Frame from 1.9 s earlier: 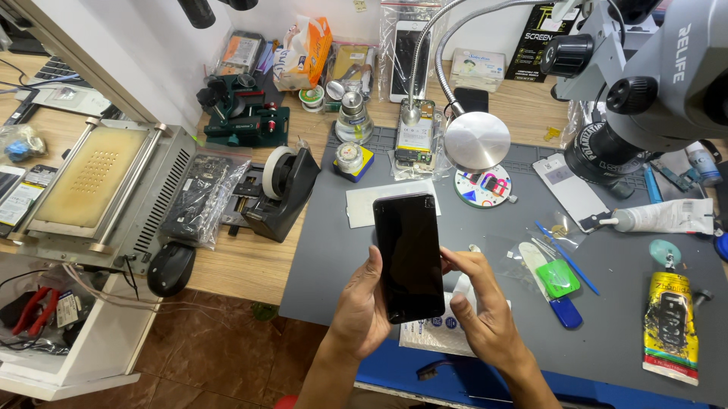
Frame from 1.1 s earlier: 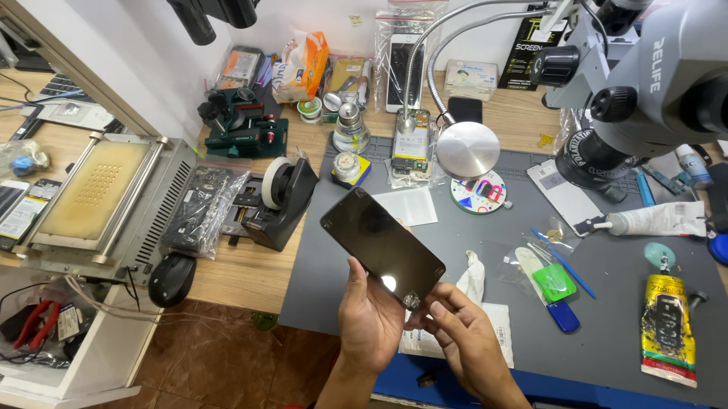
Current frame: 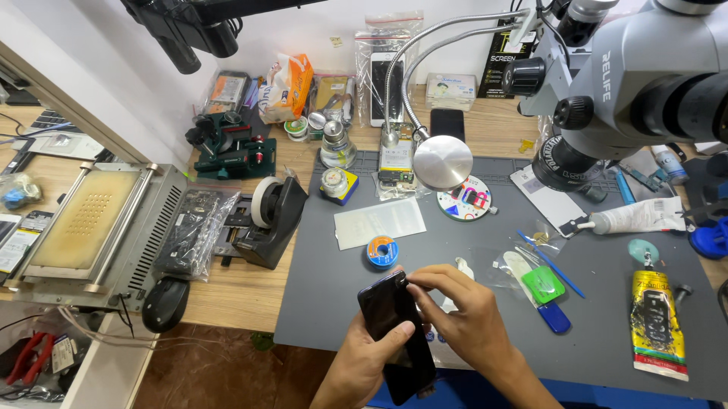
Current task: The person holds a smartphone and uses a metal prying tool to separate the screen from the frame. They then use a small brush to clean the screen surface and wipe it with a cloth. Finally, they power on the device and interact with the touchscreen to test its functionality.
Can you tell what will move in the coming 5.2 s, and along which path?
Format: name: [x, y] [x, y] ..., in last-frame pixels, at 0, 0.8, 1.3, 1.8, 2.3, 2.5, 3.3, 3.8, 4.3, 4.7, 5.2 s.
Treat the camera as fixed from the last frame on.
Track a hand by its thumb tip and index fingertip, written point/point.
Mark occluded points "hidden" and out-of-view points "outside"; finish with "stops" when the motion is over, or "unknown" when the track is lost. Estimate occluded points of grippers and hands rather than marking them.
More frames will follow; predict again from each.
black smartphone: [397, 337] [396, 337] [394, 336] [397, 343] [395, 343] [394, 342] [389, 346] [400, 345] [389, 359] [376, 365] [369, 362]
small piece of clear tape: [402, 279] [399, 281] [397, 282] [402, 283] [408, 279] [409, 281] [407, 285] [422, 274] [413, 294] hidden hidden
left hand: [412, 329]/[400, 279] [406, 323]/[395, 279] [406, 323]/[395, 279] [402, 324]/[396, 284] [399, 326]/[391, 281] [399, 327]/[395, 284] [392, 327]/[402, 293] [369, 310]/[424, 297] [372, 334]/[418, 313] [376, 351]/[376, 336] [370, 340]/[385, 323]
right hand: [415, 298]/[412, 288] [412, 293]/[409, 291] [405, 298]/[407, 294] [414, 295]/[411, 293] [421, 284]/[412, 283] [431, 281]/[409, 281] [418, 287]/[415, 294] [432, 268]/[428, 269] [432, 294]/[421, 291] [427, 314]/[417, 299] [422, 381]/[416, 351]

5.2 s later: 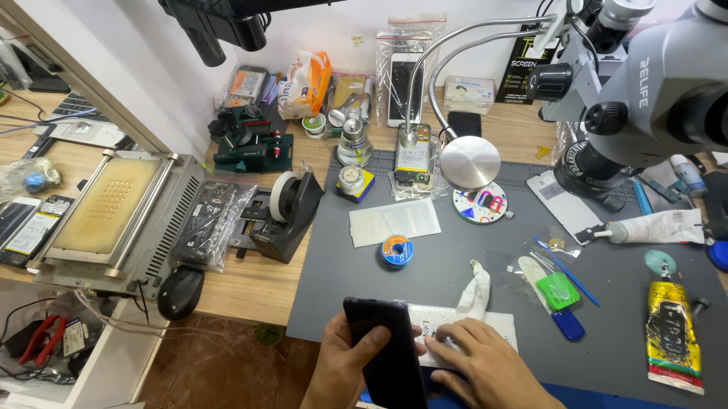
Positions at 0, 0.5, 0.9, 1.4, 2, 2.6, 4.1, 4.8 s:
black smartphone: [386, 357] [396, 354] [395, 349] [383, 325] [373, 311] [374, 315] [384, 321] [428, 308]
left hand: [388, 335]/[402, 320] [397, 334]/[412, 321] [395, 317]/[411, 305] [334, 289]/[384, 279] [323, 293]/[367, 273] [332, 316]/[354, 277] [322, 324]/[367, 276] [369, 305]/[389, 291]
right hand: [433, 380]/[428, 350] [425, 341]/[410, 298] [419, 317]/[410, 322] [487, 301]/[471, 353] [402, 371]/[416, 294] [382, 358]/[417, 283] [383, 356]/[429, 298] [436, 342]/[439, 294]

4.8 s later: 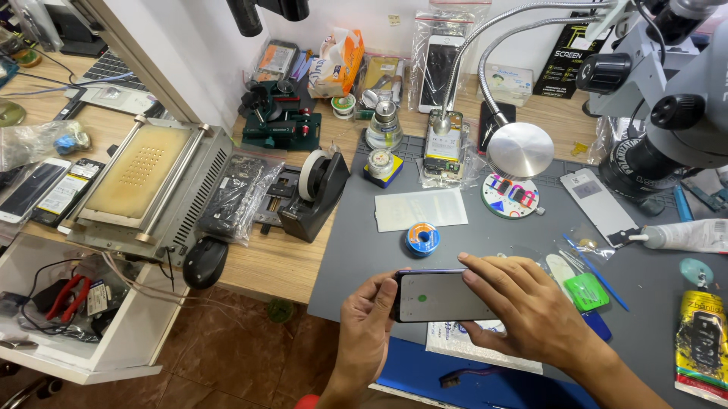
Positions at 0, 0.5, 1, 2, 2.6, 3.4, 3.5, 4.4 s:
black smartphone: [453, 295] [454, 297] [452, 299] [454, 299] [450, 303] [411, 294] [411, 294] [395, 284]
left hand: [392, 289]/[411, 277] [391, 288]/[410, 284] [393, 288]/[411, 281] [392, 288]/[412, 275] [393, 293]/[409, 283] [401, 291]/[409, 267] [402, 291]/[412, 271] [386, 295]/[375, 270]
right hand: [458, 330]/[467, 282] [458, 331]/[466, 277] [459, 330]/[468, 280] [458, 334]/[466, 278] [455, 335]/[473, 295] [430, 318]/[432, 262] [430, 319]/[431, 262] [412, 310]/[424, 304]

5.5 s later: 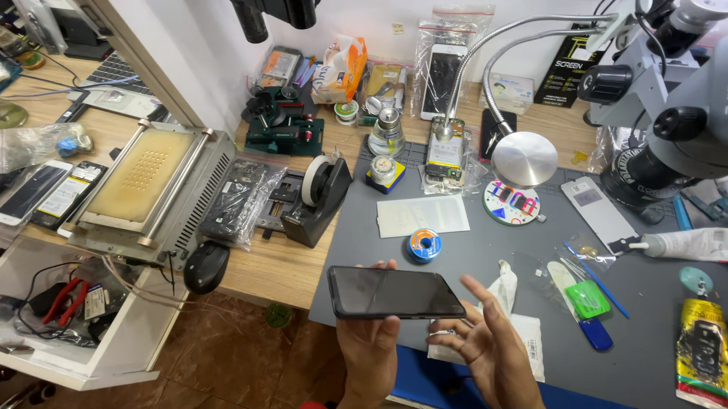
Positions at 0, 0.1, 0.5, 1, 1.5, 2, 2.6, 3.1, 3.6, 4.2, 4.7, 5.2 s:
black smartphone: [396, 293] [407, 307] [460, 348] [413, 312] [394, 308] [393, 323] [393, 326] [399, 324] [394, 321] [394, 315] [387, 309] [342, 292]
white cloth: [502, 291] [502, 291] [502, 291] [498, 296] [502, 276] [453, 269] [427, 324] [424, 347] [417, 373] [420, 376] [505, 299] [520, 304]
left hand: [395, 324]/[360, 277] [419, 347]/[373, 286] [412, 315]/[441, 298] [419, 310]/[417, 288] [400, 305]/[388, 261] [401, 312]/[390, 260] [408, 316]/[411, 269] [410, 313]/[413, 270] [400, 308]/[412, 277] [398, 304]/[407, 281] [381, 295]/[405, 276] [324, 283]/[338, 251]
right hand: [491, 310]/[462, 283] [478, 306]/[449, 276] [482, 304]/[467, 263] [495, 288]/[509, 278] [479, 280]/[479, 259] [444, 282]/[439, 255] [452, 325]/[417, 326] [444, 369]/[420, 346] [429, 379]/[407, 370] [427, 381]/[404, 369] [496, 318]/[495, 295] [476, 274]/[491, 299]

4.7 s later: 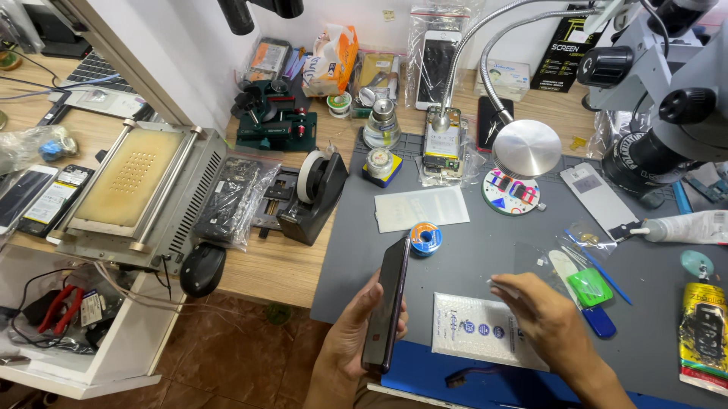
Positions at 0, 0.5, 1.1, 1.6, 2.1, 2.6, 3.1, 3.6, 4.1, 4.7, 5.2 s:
black smartphone: [387, 304] [341, 290] [220, 289] [206, 287] [250, 287] [320, 318] [358, 316] [356, 312] [352, 316] [351, 324] [357, 323]
white cloth: [506, 290] [523, 294] [543, 299] stops
left hand: [380, 292]/[404, 271] [321, 282]/[335, 248] [172, 309]/[156, 282] [167, 313]/[149, 289] [223, 296]/[204, 262] [302, 305]/[335, 259] [360, 320]/[330, 247] [363, 323]/[327, 250] [369, 325]/[331, 247] [346, 334]/[366, 256] [348, 330]/[383, 259]
right hand: [497, 309]/[495, 286] [476, 266]/[492, 290] [297, 209]/[301, 222] [294, 221]/[297, 228] [309, 243]/[313, 251] [414, 277]/[411, 268] [407, 338]/[409, 313] [394, 330]/[409, 300] [388, 328]/[402, 299] [357, 333]/[370, 288] [361, 335]/[371, 227]

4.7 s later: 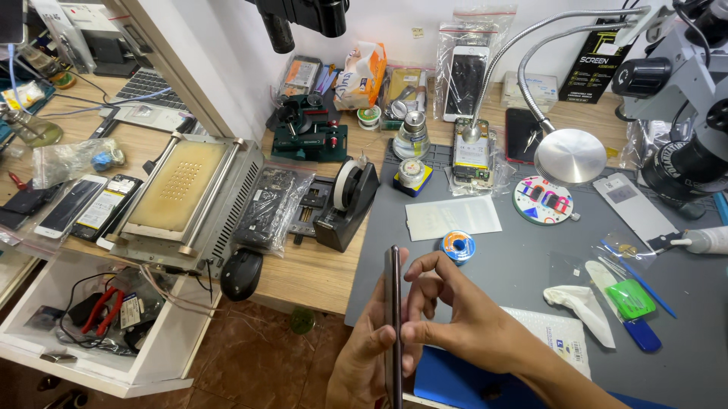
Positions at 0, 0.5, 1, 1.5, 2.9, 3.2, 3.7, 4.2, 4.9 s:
black smartphone: [395, 327] [402, 326] [415, 330] [414, 329] [421, 277] [451, 318] [417, 305] [293, 276] [324, 289]
left hand: [393, 335]/[404, 262] [394, 332]/[421, 265] [408, 347]/[434, 277] [410, 339]/[432, 275] [342, 302]/[368, 264] [372, 284]/[444, 291] [401, 301]/[429, 290] [252, 300]/[283, 255] [316, 302]/[330, 275]
right hand: [402, 336]/[411, 293] [409, 337]/[414, 233] [425, 309]/[417, 265] [419, 327]/[417, 258] [492, 282]/[456, 267] [491, 230]/[450, 273] [480, 268]/[458, 264] [356, 249]/[354, 241] [330, 220]/[331, 227]

